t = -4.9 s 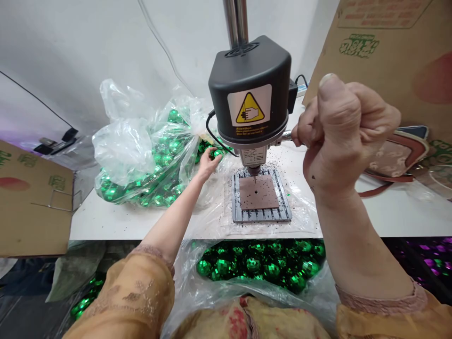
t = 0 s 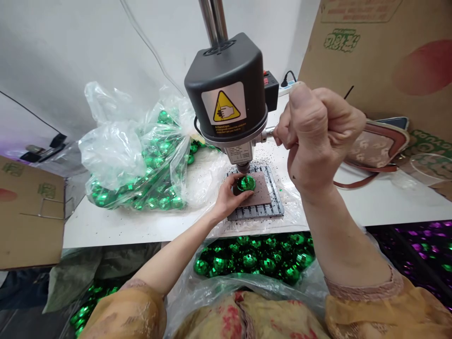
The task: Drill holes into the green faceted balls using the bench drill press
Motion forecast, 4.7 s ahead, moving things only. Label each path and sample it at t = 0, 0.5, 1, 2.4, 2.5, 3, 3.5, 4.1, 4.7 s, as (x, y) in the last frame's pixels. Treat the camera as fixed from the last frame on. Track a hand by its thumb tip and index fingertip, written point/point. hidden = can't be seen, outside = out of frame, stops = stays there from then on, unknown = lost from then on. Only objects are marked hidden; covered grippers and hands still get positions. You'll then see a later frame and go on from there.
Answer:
green faceted ball: hidden hidden hidden (192, 149) (197, 154) (230, 181) (243, 181) (249, 185) (250, 185)
left hand: (253, 191)/(245, 176) (256, 193)/(246, 177) (256, 193)/(246, 177) (201, 159)/(198, 152) (204, 157)/(199, 150) (232, 179)/(228, 172) (249, 187)/(239, 174) (256, 193)/(247, 177) (255, 192)/(247, 177)
right hand: (289, 88)/(303, 140) (293, 123)/(305, 161) (285, 152)/(307, 176) (290, 84)/(295, 138) (289, 84)/(297, 137) (292, 88)/(298, 141) (297, 96)/(302, 142) (292, 98)/(304, 148) (291, 134)/(306, 167)

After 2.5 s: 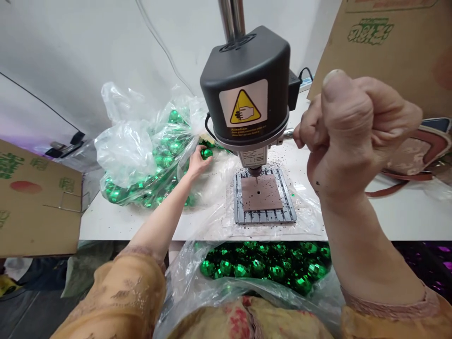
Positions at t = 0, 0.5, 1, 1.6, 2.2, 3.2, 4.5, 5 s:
green faceted ball: (206, 153) (240, 183) (253, 183) (259, 188) (260, 187) (260, 187) hidden hidden
green faceted ball: hidden hidden hidden hidden hidden hidden (210, 169) (244, 181)
left hand: (213, 156)/(208, 150) (243, 182)/(237, 173) (259, 190)/(249, 176) (267, 197)/(257, 179) (266, 195)/(257, 179) (266, 195)/(256, 179) (213, 168)/(209, 162) (243, 177)/(234, 174)
right hand: (326, 79)/(327, 141) (330, 84)/(329, 146) (336, 94)/(332, 147) (331, 96)/(334, 154) (323, 138)/(333, 175) (312, 149)/(325, 181) (333, 72)/(324, 136) (340, 71)/(326, 139)

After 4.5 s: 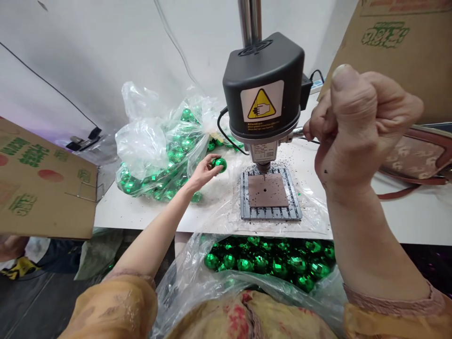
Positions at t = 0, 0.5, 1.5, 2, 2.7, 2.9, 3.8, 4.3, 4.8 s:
green faceted ball: (219, 165) (251, 177) (265, 184) (266, 184) (266, 185) (266, 185) hidden hidden hidden
green faceted ball: hidden hidden hidden hidden hidden hidden hidden (207, 159) (244, 174)
left hand: (221, 165)/(218, 158) (251, 173)/(242, 171) (273, 192)/(262, 178) (273, 192)/(263, 178) (274, 192)/(263, 178) (273, 192)/(263, 178) (216, 173)/(218, 168) (210, 166)/(211, 159) (239, 168)/(241, 163)
right hand: (340, 73)/(331, 130) (347, 73)/(333, 133) (341, 86)/(336, 142) (332, 131)/(338, 169) (314, 163)/(329, 184) (329, 134)/(330, 171) (330, 47)/(333, 106) (334, 47)/(331, 108) (339, 42)/(338, 107)

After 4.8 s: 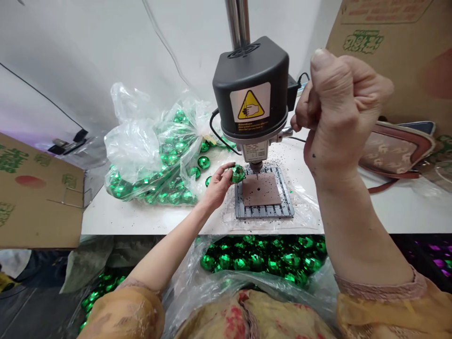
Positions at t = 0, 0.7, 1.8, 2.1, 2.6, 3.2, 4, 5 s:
drill press feed lever: (289, 132) (292, 131) (290, 135) (291, 138) (293, 138) (288, 135) (289, 136) (300, 126)
green faceted ball: (237, 174) (254, 181) (260, 184) (260, 184) (261, 184) (252, 262) hidden hidden
green faceted ball: (210, 182) (210, 182) (210, 182) (210, 182) (210, 182) (210, 182) (244, 177) (252, 223)
left hand: (232, 169)/(234, 164) (259, 187)/(253, 173) (266, 193)/(257, 176) (266, 193)/(257, 176) (267, 193)/(257, 177) (253, 248)/(250, 231) (245, 174)/(238, 169) (250, 212)/(257, 210)
right hand: (317, 49)/(320, 108) (345, 40)/(320, 113) (315, 130)/(324, 167) (307, 146)/(328, 173) (306, 142)/(319, 173) (314, 70)/(317, 125) (321, 77)/(319, 131) (318, 78)/(299, 111)

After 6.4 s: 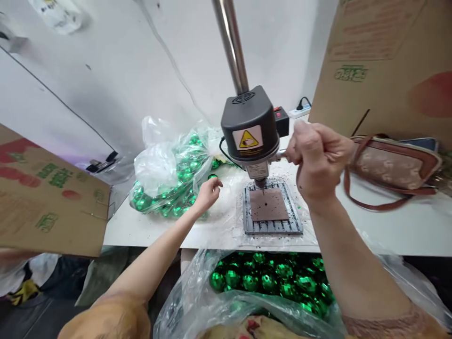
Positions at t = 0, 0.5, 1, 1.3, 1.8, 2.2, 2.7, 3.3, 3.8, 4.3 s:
green faceted ball: (213, 179) (223, 174) (251, 193) (258, 194) (264, 197) (267, 199) (268, 199) (267, 199) (267, 200) (261, 234)
left hand: (218, 189)/(224, 188) (223, 169)/(221, 170) (252, 192)/(247, 184) (261, 198)/(256, 184) (268, 205)/(262, 189) (272, 207)/(263, 191) (272, 207)/(264, 191) (272, 208)/(264, 191) (272, 208)/(265, 191) (270, 246)/(265, 228)
right hand: (298, 123)/(299, 159) (298, 125)/(299, 160) (299, 128)/(300, 162) (299, 129)/(302, 162) (297, 130)/(302, 163) (295, 130)/(303, 165) (298, 149)/(316, 180) (299, 164)/(315, 186) (292, 177)/(315, 195) (297, 113)/(302, 146)

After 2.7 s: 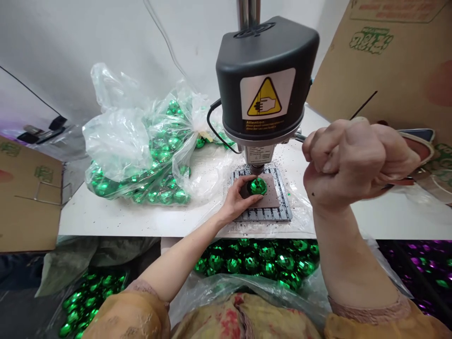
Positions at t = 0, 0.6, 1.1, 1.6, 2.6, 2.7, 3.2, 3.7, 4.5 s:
green faceted ball: (258, 186) (258, 187) (258, 188) (250, 225) hidden hidden hidden hidden hidden
green faceted ball: (184, 171) (184, 171) (184, 171) (184, 171) (216, 167) (225, 171) (248, 180) (256, 186) (259, 187)
left hand: (263, 196)/(255, 178) (263, 197)/(255, 178) (263, 197)/(256, 178) (260, 238)/(256, 220) (213, 160)/(214, 156) (218, 163)/(221, 161) (251, 184)/(246, 170) (262, 194)/(255, 178) (264, 196)/(254, 178)
right hand: (346, 125)/(347, 174) (340, 150)/(337, 180) (316, 169)/(330, 190) (363, 54)/(350, 120) (363, 68)/(342, 139) (364, 68)/(340, 138) (364, 70)/(341, 136) (368, 69)/(346, 138) (346, 136)/(344, 175)

